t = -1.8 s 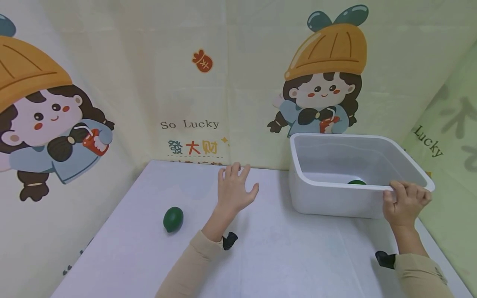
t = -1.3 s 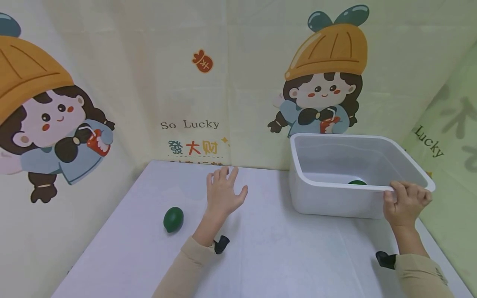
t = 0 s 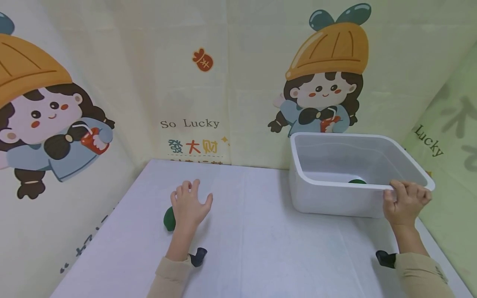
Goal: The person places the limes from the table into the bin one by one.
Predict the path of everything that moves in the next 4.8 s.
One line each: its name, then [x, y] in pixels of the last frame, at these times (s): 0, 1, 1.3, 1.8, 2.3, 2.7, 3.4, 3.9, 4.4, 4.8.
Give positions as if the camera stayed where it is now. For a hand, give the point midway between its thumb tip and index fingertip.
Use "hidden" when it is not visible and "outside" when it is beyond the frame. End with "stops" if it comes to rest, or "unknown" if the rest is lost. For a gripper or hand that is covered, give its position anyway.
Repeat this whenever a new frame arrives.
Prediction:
left hand: [203, 190] [177, 206] [171, 210] [168, 215] [168, 221] stops

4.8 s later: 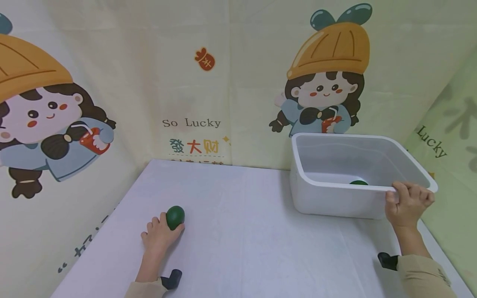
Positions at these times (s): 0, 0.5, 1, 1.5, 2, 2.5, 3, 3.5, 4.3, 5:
dark green lime: [175, 218] [176, 216] [178, 213] [184, 207] [191, 202] [198, 198] [210, 193] [226, 188] [255, 177] [271, 168]
left hand: [170, 224] [171, 222] [174, 219] [179, 213] [187, 207] [195, 202] [208, 197] [224, 192] [253, 181] [270, 173]

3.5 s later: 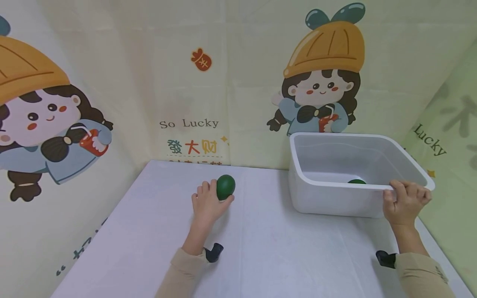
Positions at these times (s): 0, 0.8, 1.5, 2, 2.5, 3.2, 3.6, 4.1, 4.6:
dark green lime: [225, 187] [254, 176] [269, 166] [280, 161] [294, 158] [313, 158] [322, 158] [329, 159] [336, 161]
left hand: [223, 191] [253, 180] [269, 171] [280, 165] [295, 162] [314, 162] [323, 161] [330, 162] [337, 164]

